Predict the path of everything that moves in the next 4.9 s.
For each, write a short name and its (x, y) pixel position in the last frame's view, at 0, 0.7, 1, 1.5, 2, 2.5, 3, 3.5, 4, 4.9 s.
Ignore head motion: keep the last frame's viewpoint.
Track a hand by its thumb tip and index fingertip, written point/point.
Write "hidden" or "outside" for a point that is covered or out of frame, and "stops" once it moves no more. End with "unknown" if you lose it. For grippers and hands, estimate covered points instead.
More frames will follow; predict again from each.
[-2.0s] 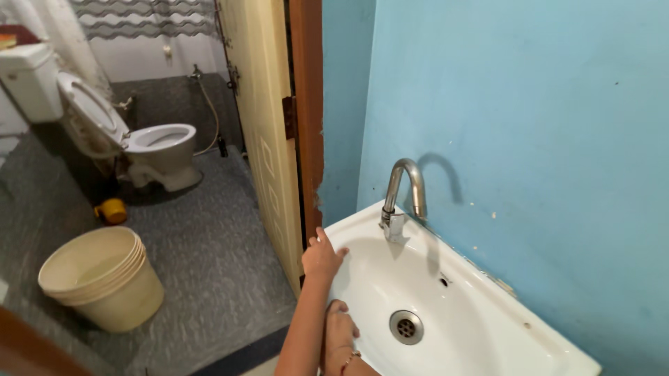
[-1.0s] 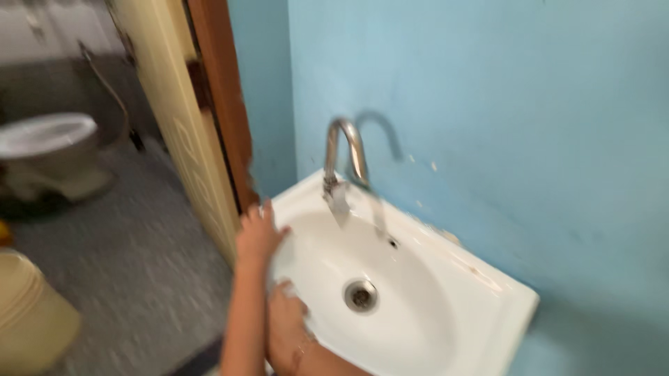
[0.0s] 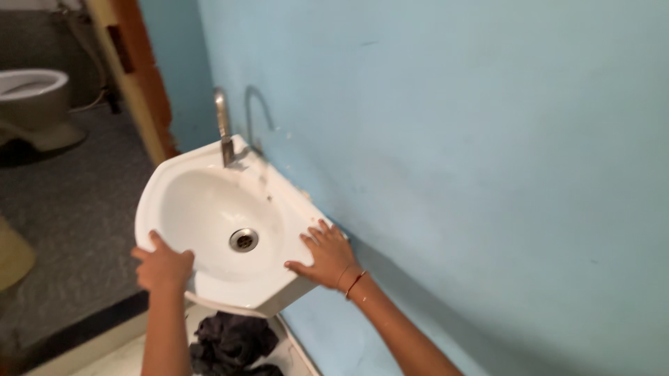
left hand: (190, 253)/(149, 233) (201, 209)/(145, 176) (216, 196)/(168, 153) (217, 192)/(183, 143) (225, 190)/(210, 134) (226, 192)/(219, 145) (193, 206)/(177, 165) (214, 232)/(200, 256) (203, 243)/(192, 232) (195, 253)/(139, 230)
right hand: (287, 265)/(304, 235) (280, 231)/(292, 201) (276, 225)/(279, 198) (267, 213)/(256, 187) (258, 210)/(247, 190) (259, 205)/(250, 193) (258, 218)/(256, 190) (228, 269)/(236, 277) (237, 299)/(226, 241) (217, 295)/(222, 277)

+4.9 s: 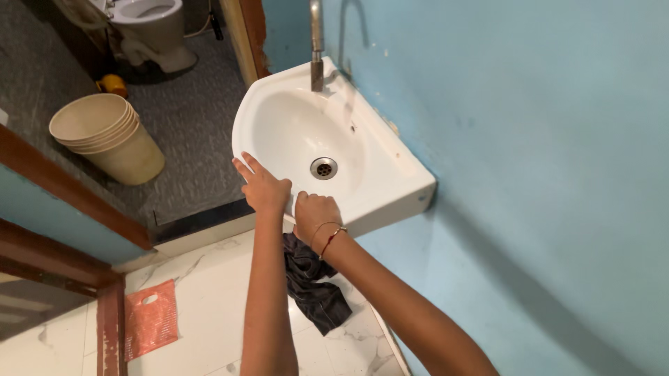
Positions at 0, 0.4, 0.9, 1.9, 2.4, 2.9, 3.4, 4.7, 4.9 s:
left hand: (284, 184)/(241, 155) (279, 155)/(240, 130) (284, 124)/(257, 97) (318, 191)/(307, 194) (305, 176)/(296, 175) (318, 194)/(311, 162) (324, 205)/(323, 191) (309, 162)/(287, 144) (288, 162)/(246, 142)
right hand: (300, 225)/(306, 209) (270, 201)/(282, 176) (266, 185)/(271, 157) (360, 234)/(352, 188) (378, 239)/(352, 197) (377, 258)/(351, 214) (381, 247)/(352, 192) (381, 228)/(361, 176) (388, 227)/(352, 179)

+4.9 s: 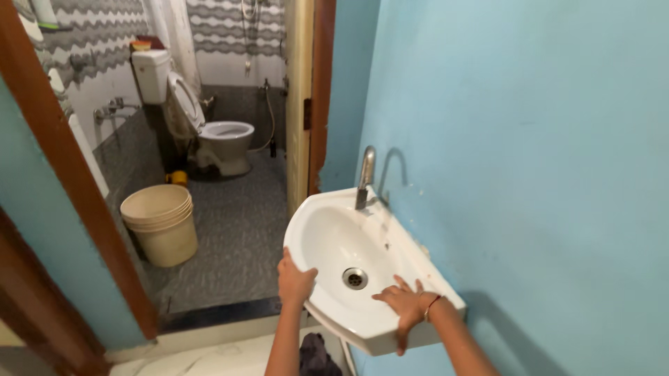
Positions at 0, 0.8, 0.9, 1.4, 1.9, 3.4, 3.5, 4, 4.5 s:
left hand: (315, 272)/(283, 248) (337, 258)/(319, 241) (336, 257)/(319, 233) (326, 273)/(316, 254) (311, 285)/(297, 267) (324, 256)/(321, 220) (319, 257)/(314, 223) (340, 301)/(316, 274) (326, 259)/(312, 219)
right hand: (405, 358)/(373, 299) (311, 305)/(326, 284) (320, 307)/(332, 292) (324, 310)/(329, 300) (392, 303)/(401, 291) (392, 304)/(408, 263) (390, 300)/(412, 264) (364, 321)/(388, 298) (381, 283)/(394, 242)

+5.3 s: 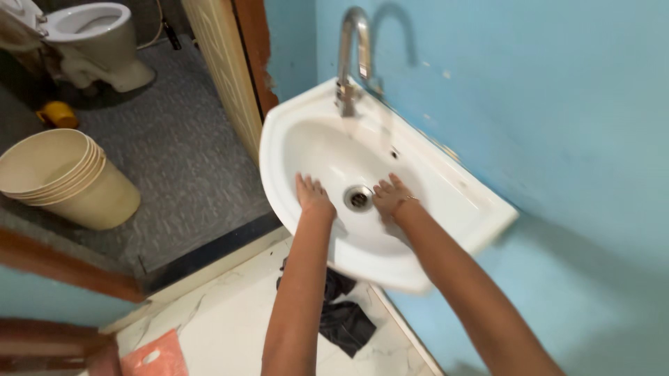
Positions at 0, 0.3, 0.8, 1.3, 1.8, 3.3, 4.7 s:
left hand: (329, 204)/(320, 182) (360, 214)/(352, 214) (348, 196)/(332, 200) (291, 179)/(265, 137) (316, 155)/(281, 113) (339, 228)/(320, 202) (266, 182)/(230, 149)
right hand: (382, 212)/(374, 191) (369, 216)/(371, 219) (379, 215)/(375, 202) (406, 192)/(383, 166) (380, 171)/(379, 129) (358, 219)/(379, 185) (363, 216)/(364, 178)

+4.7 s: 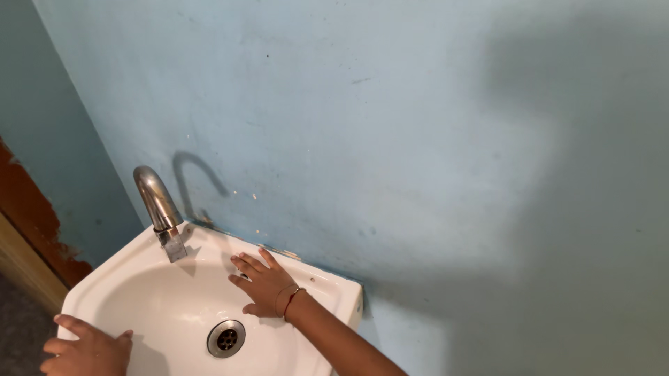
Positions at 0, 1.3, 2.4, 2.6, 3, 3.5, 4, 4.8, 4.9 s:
left hand: (125, 334)/(54, 321) (222, 319)/(172, 323) (185, 270)/(146, 227) (192, 305)/(166, 264) (257, 315)/(246, 318) (215, 351)/(147, 341) (179, 319)/(122, 280) (175, 282)/(105, 243) (175, 282)/(108, 244)
right hand: (248, 315)/(233, 277) (260, 290)/(261, 256) (238, 271)/(225, 233) (242, 269)/(240, 242) (272, 314)/(269, 311) (279, 298)/(273, 264) (270, 281)/(259, 261) (216, 232)/(219, 219) (204, 236)/(208, 207)

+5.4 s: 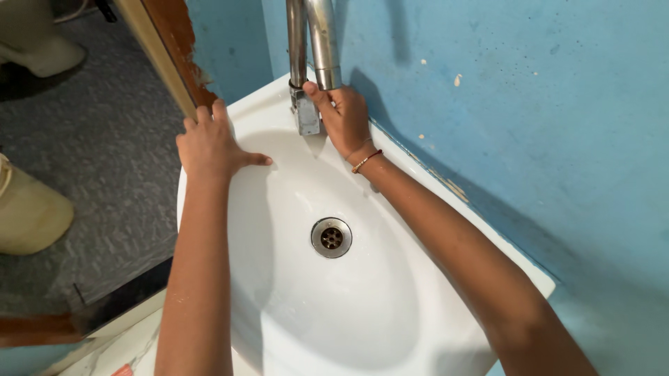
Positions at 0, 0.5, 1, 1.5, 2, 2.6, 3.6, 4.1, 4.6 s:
left hand: (269, 169)/(213, 105) (270, 168)/(218, 108) (280, 169)/(226, 105) (281, 165)/(230, 107) (275, 142)/(219, 78) (265, 166)/(232, 105) (320, 246)/(261, 235) (283, 231)/(260, 225) (268, 164)/(258, 166)
right hand: (305, 86)/(322, 112) (335, 124)/(330, 126) (337, 232)/(341, 245) (355, 279)/(359, 258) (375, 249)/(375, 207) (378, 228)/(363, 175) (373, 258)/(364, 235) (322, 304)/(323, 268) (241, 211)/(260, 169)

